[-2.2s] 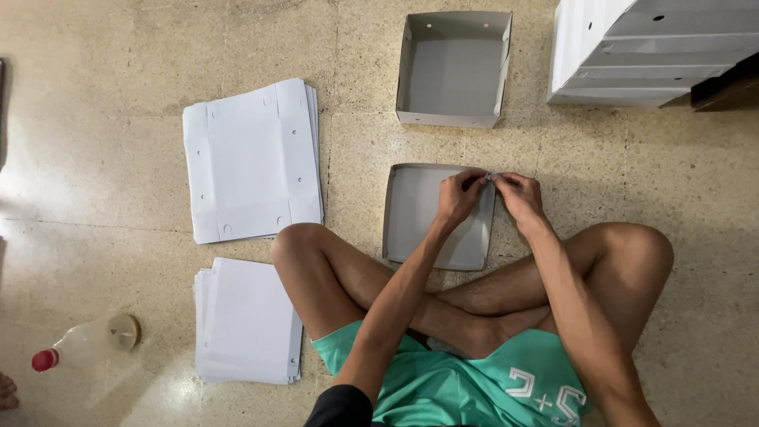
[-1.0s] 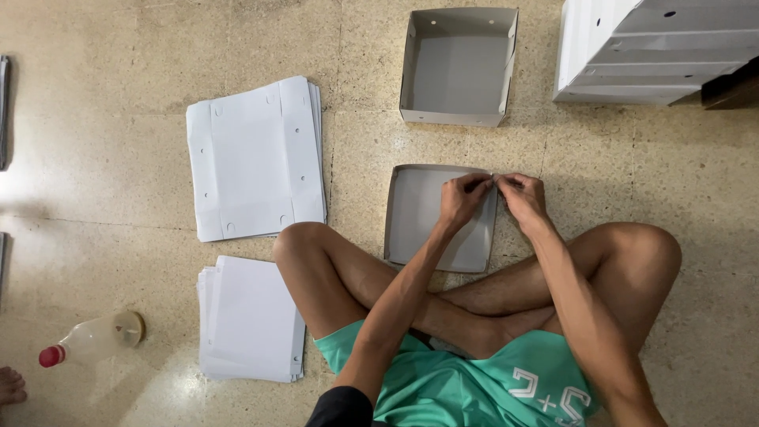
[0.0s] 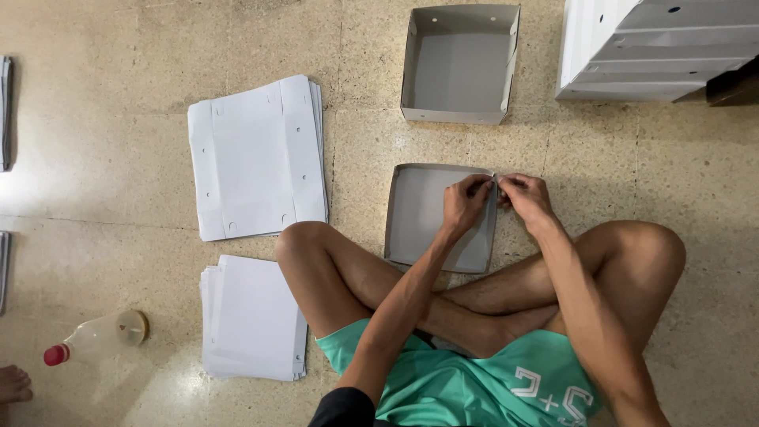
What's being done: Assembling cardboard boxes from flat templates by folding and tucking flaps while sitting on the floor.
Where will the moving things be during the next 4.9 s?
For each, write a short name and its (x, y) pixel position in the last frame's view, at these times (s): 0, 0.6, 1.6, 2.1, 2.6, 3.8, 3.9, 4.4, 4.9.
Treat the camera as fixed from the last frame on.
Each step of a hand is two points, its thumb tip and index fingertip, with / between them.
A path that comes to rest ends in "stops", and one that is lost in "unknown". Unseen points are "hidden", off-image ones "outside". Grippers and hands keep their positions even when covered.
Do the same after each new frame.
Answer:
shallow white cardboard box lid with grey inside: (441, 217) (440, 218) (437, 218) (437, 219) (445, 223) (458, 221) stops
left hand: (490, 186)/(491, 181) (486, 189)/(493, 181) (487, 179)/(489, 182) (466, 186)/(468, 186) (395, 187)/(389, 183) (407, 177)/(416, 175) stops
right hand: (498, 181)/(496, 184) (494, 187)/(494, 182) (493, 185)/(489, 182) (485, 180)/(491, 183) (484, 179)/(489, 184) (499, 171)/(487, 170) stops

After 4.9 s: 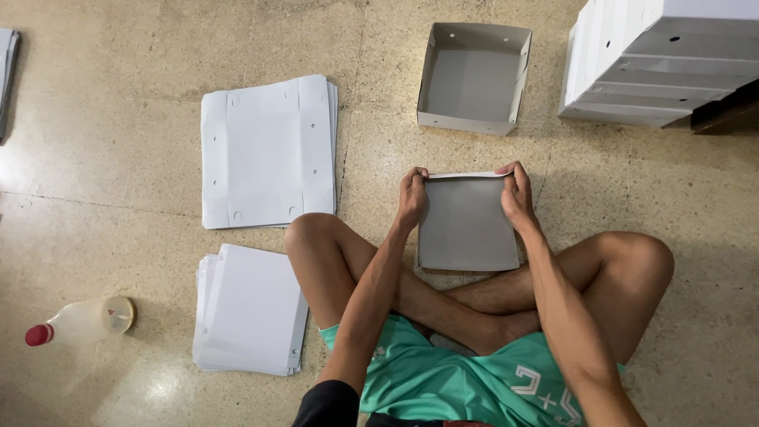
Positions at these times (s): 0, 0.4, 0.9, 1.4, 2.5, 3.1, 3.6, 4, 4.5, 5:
shallow white cardboard box lid with grey inside: (467, 222) (468, 222) (468, 224) (460, 185) (464, 220) stops
left hand: (422, 177)/(432, 176) (422, 177)/(432, 176) (421, 178)/(438, 172) (397, 193)/(399, 187) (424, 179)/(430, 170) (422, 178)/(426, 166) (416, 182)/(421, 179) (415, 185)/(420, 182) (414, 186)/(420, 182) (426, 176)/(435, 170)
right hand: (509, 181)/(498, 178) (508, 180)/(498, 177) (509, 182)/(499, 178) (529, 175)/(525, 163) (502, 182)/(506, 168) (507, 175)/(504, 167) (500, 178)/(495, 175) (500, 180)/(495, 179) (498, 182)/(495, 181) (504, 175)/(500, 171)

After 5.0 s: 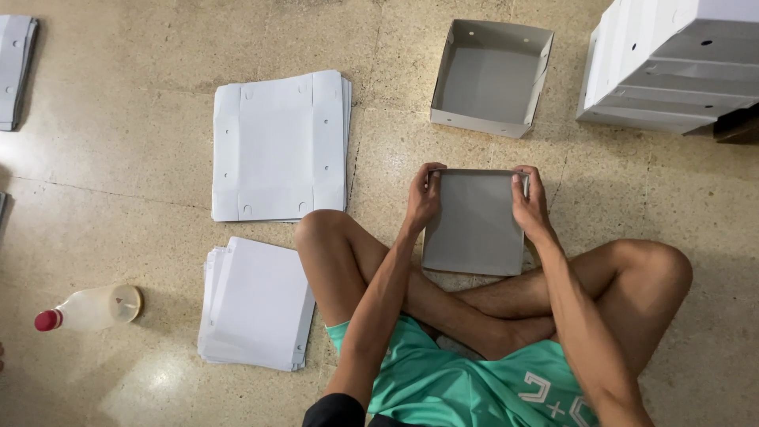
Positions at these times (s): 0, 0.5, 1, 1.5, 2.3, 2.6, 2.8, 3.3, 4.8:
shallow white cardboard box lid with grey inside: (474, 222) (475, 222) (478, 222) (488, 202) (479, 223) (479, 223) (479, 225) (478, 225) (486, 206)
left hand: (436, 174)/(445, 168) (439, 181)/(445, 172) (442, 186)/(445, 170) (430, 193)/(426, 198) (428, 170)/(445, 171) (429, 170)/(444, 173) (430, 170)/(445, 173) (430, 171)/(444, 174) (423, 187)/(428, 204)
right hand: (517, 175)/(512, 171) (513, 172)/(511, 178) (515, 169)/(514, 170) (557, 174)/(548, 164) (537, 170)/(517, 167) (535, 170)/(518, 170) (534, 170)/(518, 170) (534, 169)/(517, 171) (548, 175)/(540, 164)

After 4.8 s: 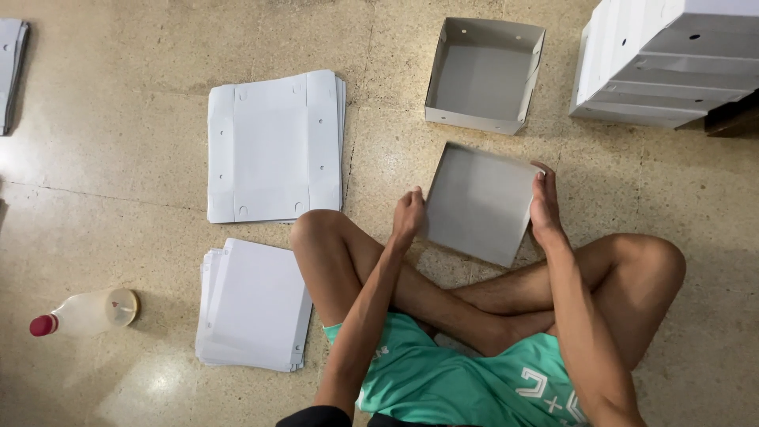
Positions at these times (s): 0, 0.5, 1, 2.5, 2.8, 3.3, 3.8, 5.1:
shallow white cardboard box lid with grey inside: (479, 204) (470, 216) (468, 221) (470, 192) (474, 214) (470, 227) (468, 220) (476, 203)
left hand: (416, 187)/(422, 203) (420, 169)/(434, 162) (419, 170)/(436, 171) (397, 178)/(409, 186) (423, 173)/(425, 164) (423, 173)/(437, 174) (423, 193)/(421, 187) (419, 174)/(427, 188)
right hand: (538, 173)/(530, 162) (526, 171)/(509, 162) (522, 170)/(505, 171) (545, 169)/(530, 162) (538, 167)/(520, 172) (525, 171)/(506, 177) (527, 171)/(513, 166) (545, 170)/(518, 155)

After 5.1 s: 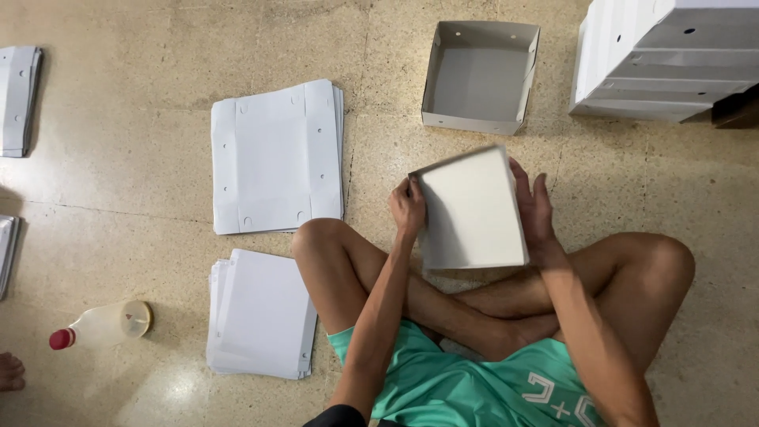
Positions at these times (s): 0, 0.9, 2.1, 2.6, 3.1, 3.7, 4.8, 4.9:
shallow white cardboard box lid with grey inside: (470, 209) (519, 220) (531, 210) (481, 197) (471, 190) (473, 190) (473, 186) (475, 184)
deep cardboard box base with holes: (480, 77) (480, 77) (459, 202) (480, 214) (475, 211) stops
left hand: (413, 181)/(422, 195) (511, 145)/(508, 124) (453, 229)/(470, 221) (430, 219)/(428, 218) (421, 209)/(418, 209) (432, 223)/(422, 221) (429, 205)/(417, 205) (430, 203)/(416, 204)
right hand: (536, 175)/(510, 159) (593, 216)/(558, 212) (598, 210)/(589, 216) (534, 198)/(541, 194) (519, 194)/(539, 183) (525, 224)/(532, 216) (514, 228)/(524, 217) (513, 228)/(522, 222)

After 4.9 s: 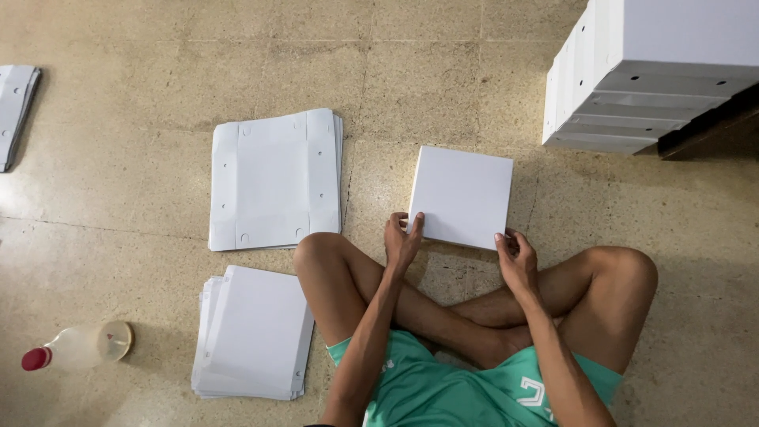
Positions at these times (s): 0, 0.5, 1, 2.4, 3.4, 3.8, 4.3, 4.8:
shallow white cardboard box lid with grey inside: (461, 197) (447, 199) (431, 204) (433, 192) (439, 187) (438, 188) (442, 187) (470, 155)
deep cardboard box base with holes: (459, 221) (451, 220) (431, 220) (435, 217) (440, 214) (439, 214) (442, 214) (466, 181)
left hand: (420, 214)/(407, 215) (409, 211)/(389, 212) (395, 208)/(359, 209) (407, 212)/(390, 212) (403, 225)/(394, 226) (401, 226)/(390, 223) (400, 217)/(396, 205) (413, 211)/(403, 205)
right hand: (496, 235)/(503, 232) (503, 238)/(501, 236) (450, 262)/(460, 262) (482, 219)/(483, 231) (481, 216)/(485, 235) (484, 222)/(489, 230) (484, 225)/(489, 212) (469, 198)/(468, 177)

